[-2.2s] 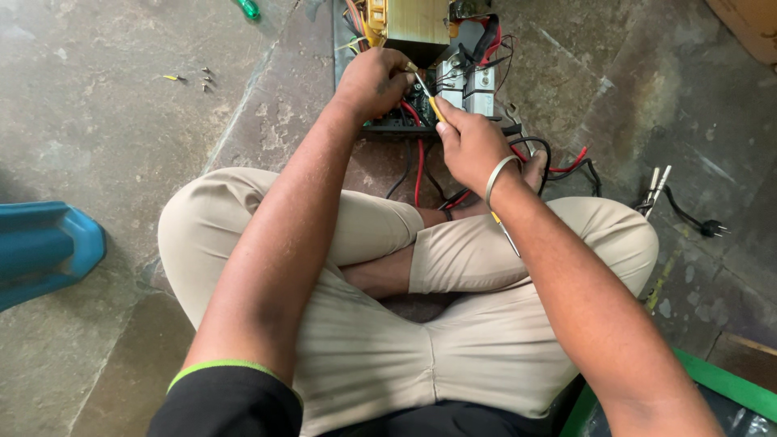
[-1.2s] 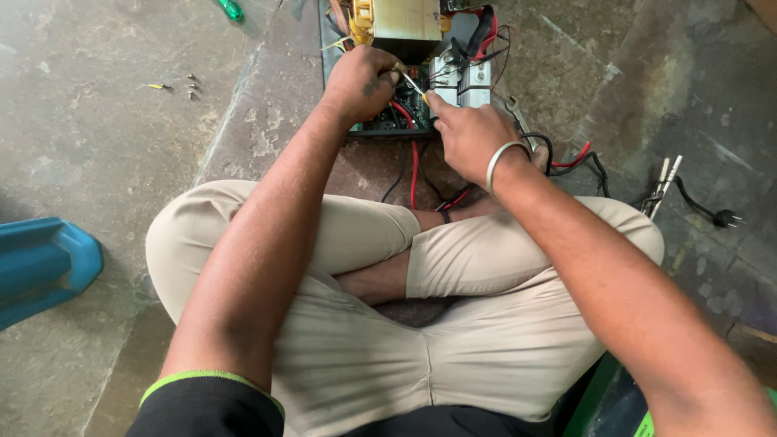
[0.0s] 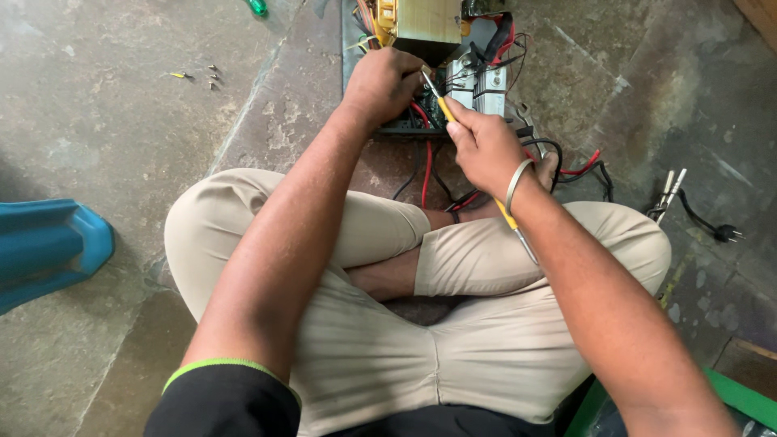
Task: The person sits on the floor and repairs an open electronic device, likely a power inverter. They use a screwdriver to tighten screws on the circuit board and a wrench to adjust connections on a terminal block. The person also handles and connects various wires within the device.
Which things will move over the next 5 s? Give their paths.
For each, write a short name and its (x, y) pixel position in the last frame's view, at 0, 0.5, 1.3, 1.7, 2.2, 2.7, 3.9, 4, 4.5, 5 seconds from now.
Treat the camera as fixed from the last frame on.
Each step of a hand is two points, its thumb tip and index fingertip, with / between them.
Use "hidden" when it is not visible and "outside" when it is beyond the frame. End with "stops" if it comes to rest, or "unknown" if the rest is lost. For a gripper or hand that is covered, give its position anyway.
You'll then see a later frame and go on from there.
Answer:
long yellow screwdriver: (480, 169) (475, 175) (411, 222) stops
cream connector with wires: (425, 69) (420, 66) hidden hidden hidden (423, 90) (417, 84) stops
left hand: (424, 76)/(420, 76) (418, 75)/(424, 68) (422, 95)/(420, 82) (414, 104)/(415, 90) (423, 92)/(405, 94) (419, 111)/(415, 84) (413, 98)/(421, 77) (406, 94)/(421, 75) (398, 99)/(420, 77) (406, 101)/(420, 79)
right hand: (449, 123)/(443, 90) (444, 145)/(441, 108) (421, 90)/(430, 86) (422, 87)/(434, 99) (482, 46)/(476, 70) (476, 38)/(469, 34) (480, 44)/(464, 28) (478, 45)/(463, 30) (479, 52)/(462, 34) (467, 53)/(453, 38)

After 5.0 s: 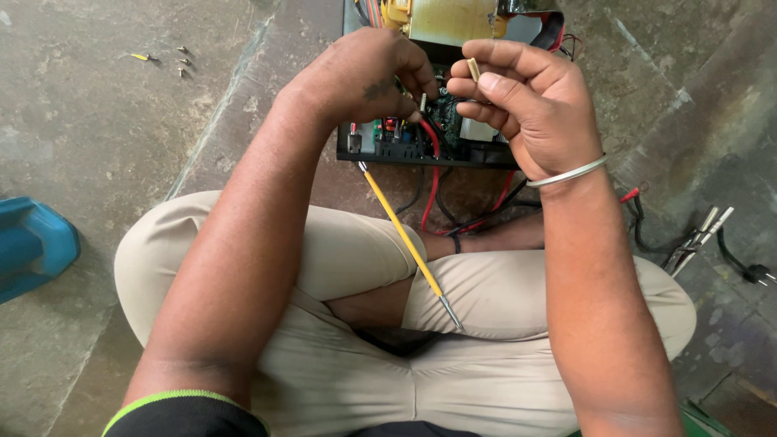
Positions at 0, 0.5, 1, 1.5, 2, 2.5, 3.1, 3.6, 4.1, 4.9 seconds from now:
cream connector with wires: (422, 102) (424, 103) (426, 101) (442, 94) (441, 91) (447, 98) (445, 100) (446, 103) (446, 108) (447, 96)
small cream connector housing: (474, 69) (473, 72) (472, 72) (469, 75) (472, 73) (465, 82) (471, 84) (467, 85) (463, 84) (458, 79)
left hand: (410, 118)/(429, 92) (410, 123)/(426, 93) (410, 118)/(430, 92) (432, 109)/(429, 87) (416, 90)/(426, 87) (430, 102)/(417, 100) (436, 106)/(417, 94) (427, 112)/(421, 105) (423, 109)/(438, 98) (440, 102)/(444, 80)
right hand: (489, 75)/(473, 50) (482, 77)/(470, 53) (476, 76)/(469, 55) (470, 78)/(467, 59) (474, 77)/(469, 55) (465, 90)/(456, 70) (471, 83)/(462, 71) (472, 83)/(461, 70) (467, 85)/(462, 74) (463, 88)/(464, 75)

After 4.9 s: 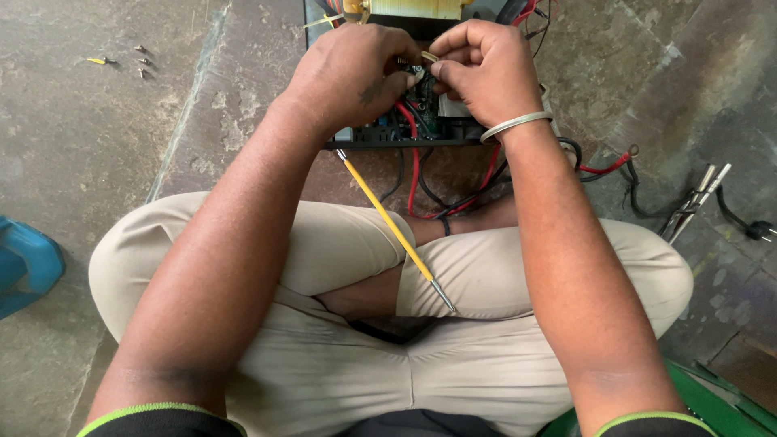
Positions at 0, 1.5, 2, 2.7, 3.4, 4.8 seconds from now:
cream connector with wires: (416, 74) (409, 69) (403, 79) (402, 81) (401, 67) (417, 63)
left hand: (410, 81)/(412, 58) (403, 77)/(408, 63) (397, 89)/(404, 75) (409, 98)/(395, 80) (398, 64)/(404, 69) (425, 69)/(399, 68)
right hand: (434, 65)/(434, 51) (436, 65)/(440, 52) (436, 66)/(440, 53) (437, 62)/(436, 49) (436, 62)/(437, 50) (423, 78)/(425, 65)

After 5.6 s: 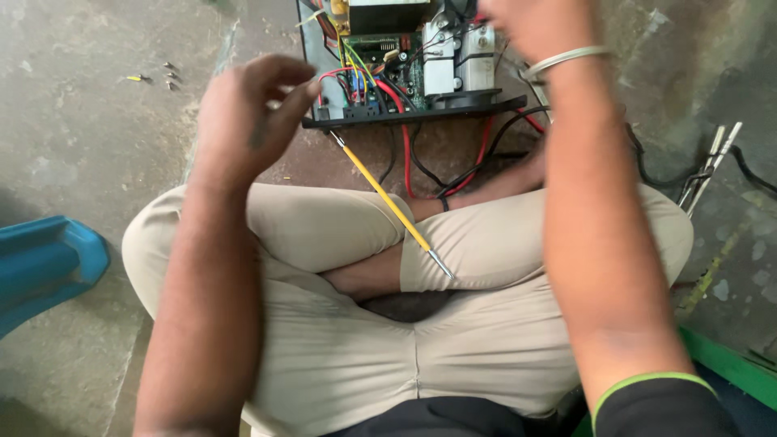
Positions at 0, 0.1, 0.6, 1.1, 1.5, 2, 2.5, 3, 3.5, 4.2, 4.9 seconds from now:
long yellow screwdriver: (392, 204) (392, 204) (392, 204) (389, 223) (385, 218) (392, 223) (388, 226) (379, 228) stops
left hand: (315, 87)/(304, 74) (287, 87)/(276, 77) (296, 65)/(287, 60) (285, 65)/(291, 56) (295, 85)/(312, 76) (298, 65)/(304, 66) (305, 68)/(302, 60) (308, 56)/(311, 55) (314, 53)/(311, 58) (314, 55)/(312, 54) (298, 52)/(291, 51)
right hand: (503, 4)/(508, 9) (563, 6)/(569, 10) (602, 35)/(612, 43) (365, 220)/(352, 181) (363, 206)/(354, 191) (369, 213)/(370, 205) (364, 225)/(366, 207) (347, 112)/(344, 94) (319, 150)/(313, 88) (318, 147)/(301, 54) (323, 147)/(311, 58)

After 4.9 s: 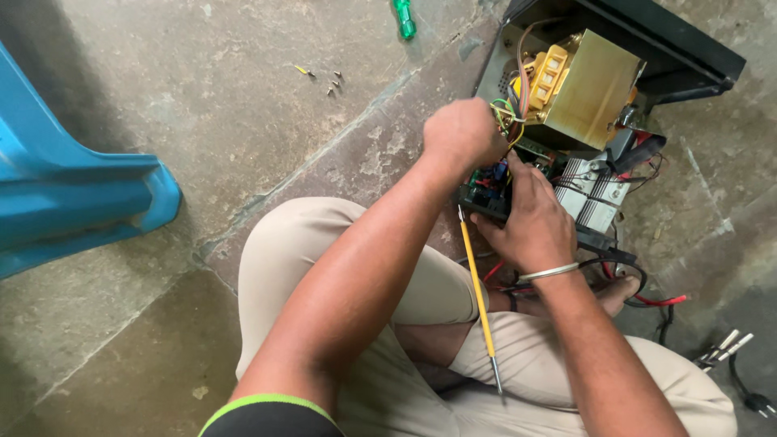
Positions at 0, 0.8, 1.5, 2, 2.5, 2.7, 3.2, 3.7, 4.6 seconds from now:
left hand: (493, 141)/(481, 134) (489, 138)/(484, 126) (492, 134)/(491, 130) (485, 129)/(478, 121) (480, 124)/(476, 116) (480, 135)/(489, 128) (490, 137)/(491, 129) (490, 141)/(477, 128) (489, 143)/(478, 139)
right hand: (477, 222)/(516, 157) (470, 222)/(509, 155) (471, 221)/(514, 155) (470, 220)/(510, 155) (474, 224)/(516, 154) (489, 236)/(520, 164) (473, 247)/(522, 169) (480, 245)/(527, 172) (480, 241)/(526, 170)

